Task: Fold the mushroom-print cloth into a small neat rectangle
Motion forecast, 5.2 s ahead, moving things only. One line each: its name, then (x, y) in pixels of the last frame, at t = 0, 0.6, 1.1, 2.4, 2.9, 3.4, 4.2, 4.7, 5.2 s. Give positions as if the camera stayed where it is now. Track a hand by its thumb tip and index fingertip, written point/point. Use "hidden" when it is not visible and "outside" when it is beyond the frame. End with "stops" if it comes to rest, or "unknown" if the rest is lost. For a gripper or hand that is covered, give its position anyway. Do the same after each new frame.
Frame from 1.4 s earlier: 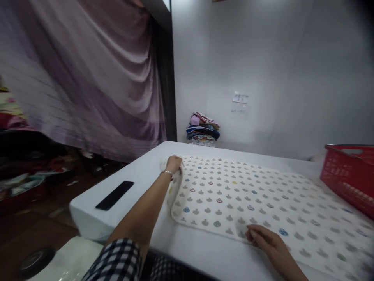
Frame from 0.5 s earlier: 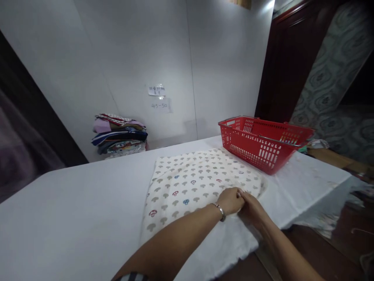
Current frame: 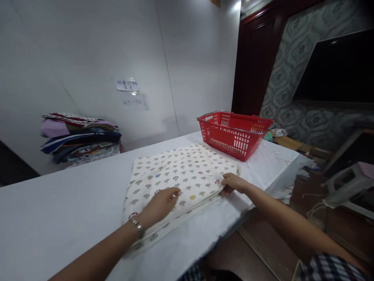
white mushroom-print cloth: (178, 181) (180, 178) (182, 178) (152, 153) (60, 240) (42, 119) (97, 226) (104, 237) (101, 242)
left hand: (178, 196)/(181, 192) (165, 229)/(171, 221) (153, 231)/(162, 223) outside unknown

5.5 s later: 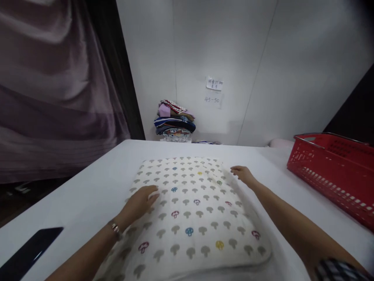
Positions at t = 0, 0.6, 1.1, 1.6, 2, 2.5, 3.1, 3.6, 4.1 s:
white mushroom-print cloth: (187, 211) (191, 196) (190, 195) (190, 195) (190, 196) (185, 199) (185, 199) (185, 199) (175, 206)
left hand: (158, 194)/(157, 190) (156, 165)/(154, 163) (156, 165)/(155, 163) (157, 164)/(156, 163) (157, 163)/(156, 162) (157, 164)/(157, 161) (157, 167)/(154, 161) (169, 194)/(170, 186) (262, 245)/(254, 232)
right hand: (232, 171)/(230, 170) (220, 162)/(219, 160) (220, 161)/(217, 159) (220, 157)/(220, 155) (222, 160)/(221, 155) (214, 162)/(215, 156) (212, 168)/(215, 162) (258, 196)/(255, 194) (264, 220)/(262, 222)

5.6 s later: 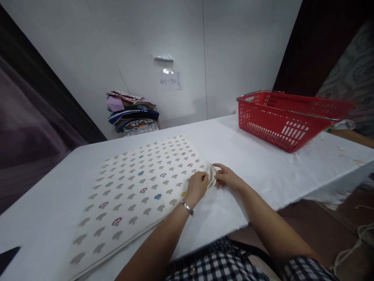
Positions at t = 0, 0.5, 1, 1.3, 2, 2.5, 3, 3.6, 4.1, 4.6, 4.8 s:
left hand: (207, 175)/(209, 180) (214, 181)/(213, 183) (208, 176)/(210, 179) (214, 182)/(213, 180) (202, 176)/(204, 172) (209, 180)/(210, 178) (212, 188)/(213, 177) (161, 210)/(171, 198) (190, 201)/(190, 192) (186, 198)/(192, 195) (182, 205)/(193, 197)

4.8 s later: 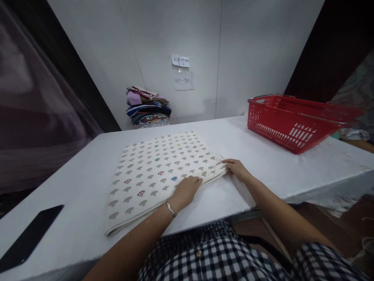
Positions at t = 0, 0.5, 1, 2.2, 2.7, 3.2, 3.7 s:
white mushroom-print cloth: (162, 168) (163, 167) (169, 168) (172, 169) (167, 166) (159, 121) (164, 117)
left hand: (193, 187)/(203, 182) (182, 191)/(191, 184) (127, 224)/(129, 205) (108, 239)/(111, 228) (97, 222)/(101, 210) unknown

